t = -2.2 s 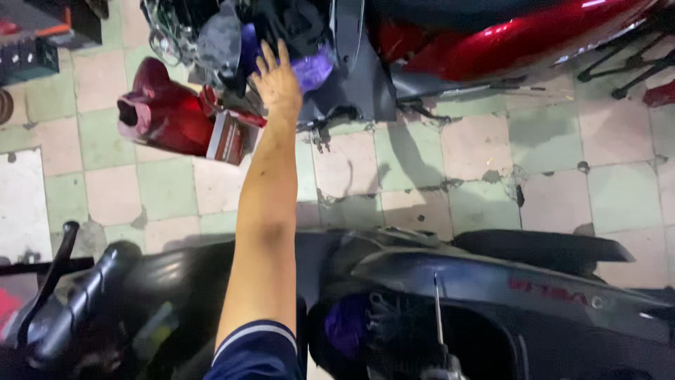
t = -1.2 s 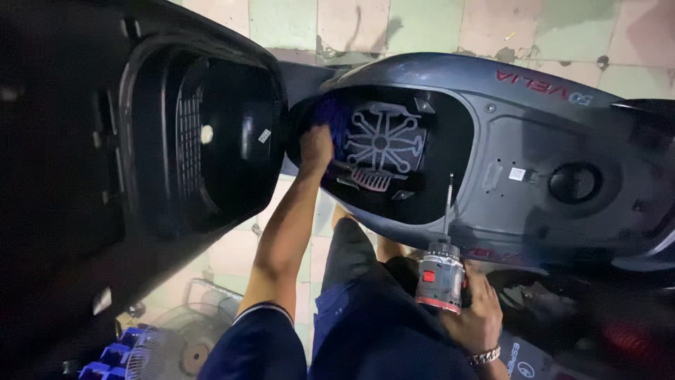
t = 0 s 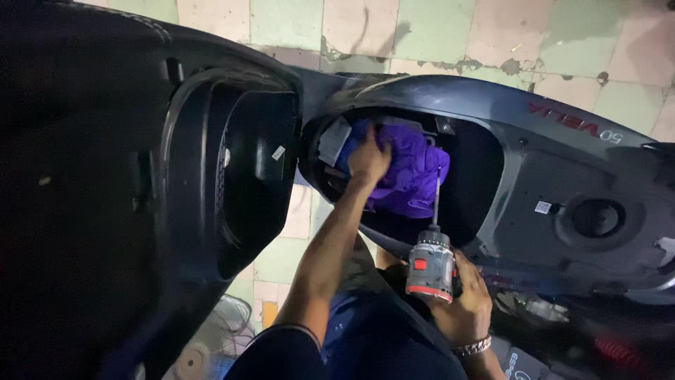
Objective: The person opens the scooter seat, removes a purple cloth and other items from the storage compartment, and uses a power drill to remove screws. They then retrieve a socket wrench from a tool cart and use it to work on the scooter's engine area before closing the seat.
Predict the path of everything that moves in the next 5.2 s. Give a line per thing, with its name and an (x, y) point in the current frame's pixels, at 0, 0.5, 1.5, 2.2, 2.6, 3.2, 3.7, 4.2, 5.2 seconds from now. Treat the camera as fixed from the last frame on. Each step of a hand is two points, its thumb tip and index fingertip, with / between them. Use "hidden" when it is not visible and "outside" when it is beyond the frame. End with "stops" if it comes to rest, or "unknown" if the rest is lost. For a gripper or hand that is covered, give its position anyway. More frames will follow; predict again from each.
grey and red cordless drill: (432, 268) (428, 261) (429, 256) (420, 240) (438, 280) (377, 297) (465, 305) (575, 253) hidden
purple cloth: (407, 171) (408, 173) (408, 173) (408, 173) (408, 173) (408, 173) (408, 173) (408, 173) (415, 205)
white paper slip: (334, 140) (348, 141) (373, 144) (395, 136) (395, 136) (395, 136) (395, 136) (395, 136) (428, 218)
left hand: (388, 145)/(369, 129) (359, 158)/(338, 131) (357, 130)/(347, 132) (379, 112)/(372, 118) (366, 148)/(359, 142) (290, 178)/(294, 178) (319, 199)/(328, 200) (382, 270)/(381, 260) (417, 247)/(415, 220)
right hand: (418, 286)/(451, 250) (420, 277)/(454, 242) (419, 271)/(447, 237) (411, 249)/(436, 216) (439, 295)/(455, 265) (372, 310)/(388, 270) (454, 317)/(491, 291) (579, 288)/(623, 250) (424, 235)/(425, 211)

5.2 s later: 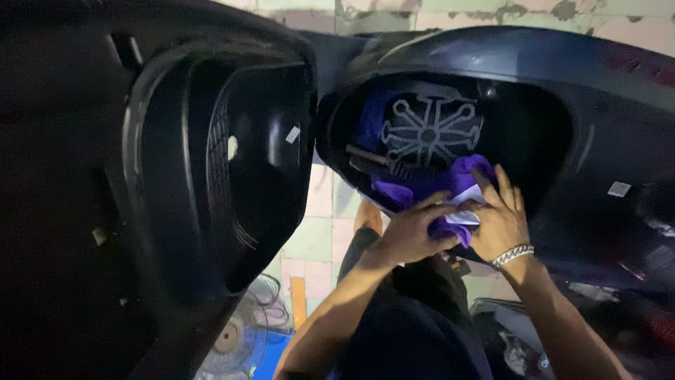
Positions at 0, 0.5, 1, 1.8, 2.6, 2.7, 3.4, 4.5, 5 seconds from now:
purple cloth: (448, 190) (477, 159) (489, 163) (501, 163) (483, 155) (486, 154) (495, 145) (463, 152) (463, 152)
white paper slip: (464, 206) (534, 150) (453, 161) (453, 165) (438, 165) (440, 165) (470, 152) (379, 152) (379, 152)
pink hair comb: (388, 163) (388, 163) (388, 163) (388, 163) (396, 174) (400, 174) (416, 136) (407, 144) (407, 144)
grey plastic clip hanger: (430, 131) (430, 131) (445, 108) (466, 117) (458, 115) (462, 117) (439, 107) stops
blue pouch: (370, 118) (370, 118) (451, 129) (451, 134) (439, 137) (440, 138) (427, 128) (424, 143) (424, 143)
left hand: (454, 244)/(451, 213) (383, 138)/(365, 130) (477, 190)/(465, 175) (362, 158)/(367, 152) (360, 146)/(344, 143) (367, 151)/(346, 143) (407, 152)/(404, 148) (370, 143)/(368, 138) (331, 207)/(335, 211)
right hand: (461, 228)/(462, 200) (499, 165)/(532, 162) (435, 191)/(444, 147) (452, 193)/(445, 147) (440, 197)/(437, 150) (441, 195)/(438, 149) (423, 176)/(408, 147) (393, 233)/(390, 190) (365, 251)/(362, 232)

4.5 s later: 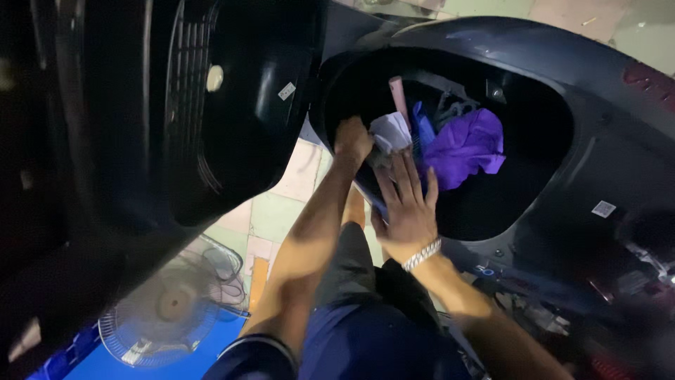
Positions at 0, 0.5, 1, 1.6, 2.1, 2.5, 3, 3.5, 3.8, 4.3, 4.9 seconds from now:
grey and red cordless drill: (646, 277) (646, 277) (646, 277) (646, 277) (646, 277) (646, 277) (626, 259) (614, 305) (561, 302) (514, 285) (538, 180)
purple cloth: (464, 148) (464, 148) (464, 148) (464, 148) (464, 148) (464, 148) (464, 148) (432, 130) (459, 131) (459, 131) (446, 122)
small metal bolts and washers: hidden hidden hidden hidden (373, 108) (400, 142) (382, 136) (409, 116) (429, 101) (427, 128) hidden
left hand: (367, 124)/(365, 118) (313, 182)/(317, 187) (286, 106)/(282, 105) (359, 165)/(358, 157) (369, 123)/(368, 102) (394, 147)/(400, 124) (390, 125)/(389, 119) (424, 66)/(417, 57) (414, 88)/(423, 89) (397, 95)/(453, 102) (430, 146)/(428, 124)
right hand: (374, 211)/(380, 164) (340, 230)/(341, 210) (326, 225)/(329, 214) (334, 238)/(335, 223) (527, 302)/(543, 289) (580, 292)/outside (581, 268)/(670, 273) (557, 314)/(630, 282) (523, 318)/(577, 268) (476, 309)/(499, 281) (494, 186)/(507, 186)

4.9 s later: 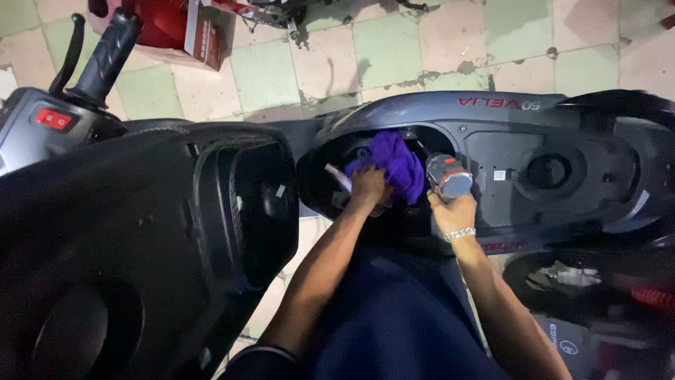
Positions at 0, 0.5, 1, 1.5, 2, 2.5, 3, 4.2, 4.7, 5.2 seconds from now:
grey and red cordless drill: (448, 177) (447, 164) (449, 162) (437, 153) (426, 131) (441, 148) (487, 224) (437, 249) (426, 250) (424, 249)
purple cloth: (392, 164) (382, 168) (384, 171) (384, 172) (370, 175) stops
left hand: (388, 184)/(381, 171) (371, 190)/(359, 171) (368, 179)/(357, 166) (376, 174)/(369, 165) (407, 145)/(403, 128) (407, 135)/(402, 130) (415, 137)/(405, 133) (399, 221)/(400, 210) (398, 221)/(407, 209) (404, 213)/(418, 209)
right hand: (430, 191)/(439, 187) (429, 179)/(433, 180) (432, 179)/(436, 178) (429, 174)/(444, 165) (424, 156)/(442, 142) (441, 171)/(455, 154) (483, 246)/(486, 235) (436, 270)/(442, 257) (439, 270)/(442, 236) (434, 262)/(439, 229)

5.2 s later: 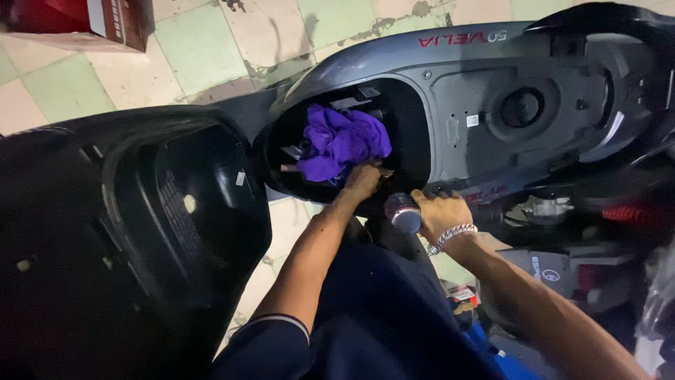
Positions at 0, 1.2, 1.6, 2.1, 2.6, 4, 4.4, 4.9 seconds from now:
grey and red cordless drill: (404, 214) (362, 129) (307, 129) (309, 120) (304, 122) (288, 132) (318, 113) (309, 121)
purple cloth: (342, 141) (342, 141) (376, 120) (338, 165) stops
pink hair comb: (290, 168) (289, 162) (337, 181) (263, 200) stops
left hand: (379, 178)/(392, 171) (303, 153)/(311, 161) (375, 129)/(365, 120) (303, 182)/(306, 170) (293, 190)/(302, 172) (301, 186)/(307, 171) (292, 141)/(289, 143) (319, 152)/(319, 157)
right hand: (416, 226)/(417, 191) (366, 160)/(361, 145) (317, 149)/(311, 135) (317, 145)/(311, 134) (314, 144)/(308, 132) (302, 143)/(293, 127) (329, 132)/(320, 115) (317, 141)/(314, 130)

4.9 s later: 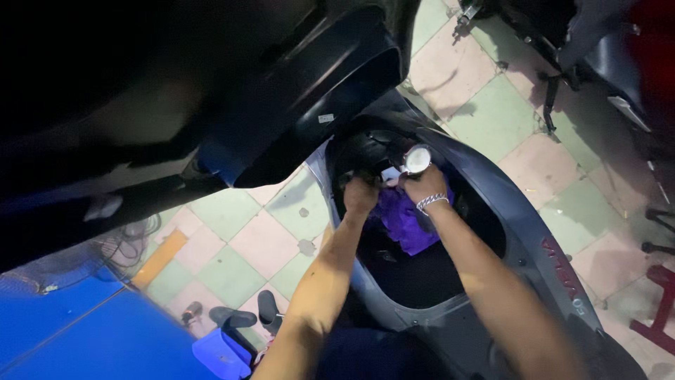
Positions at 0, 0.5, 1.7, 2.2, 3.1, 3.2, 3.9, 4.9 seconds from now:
grey and red cordless drill: (416, 161) (414, 154) (407, 155) (380, 144) (422, 182) (420, 181) (387, 168) (391, 165)
left hand: (377, 178)/(370, 179) (375, 180)/(373, 182) (360, 171)/(370, 177) (353, 166)/(366, 167) (360, 150)/(367, 158) (352, 164)/(358, 167) (348, 188)/(357, 193) (347, 186)/(357, 189)
right hand: (399, 178)/(408, 169) (403, 174)/(409, 167) (397, 169)/(403, 158) (379, 170)/(397, 139) (413, 206)/(422, 192) (411, 208)/(419, 194) (382, 185)/(388, 172) (383, 186)/(390, 176)

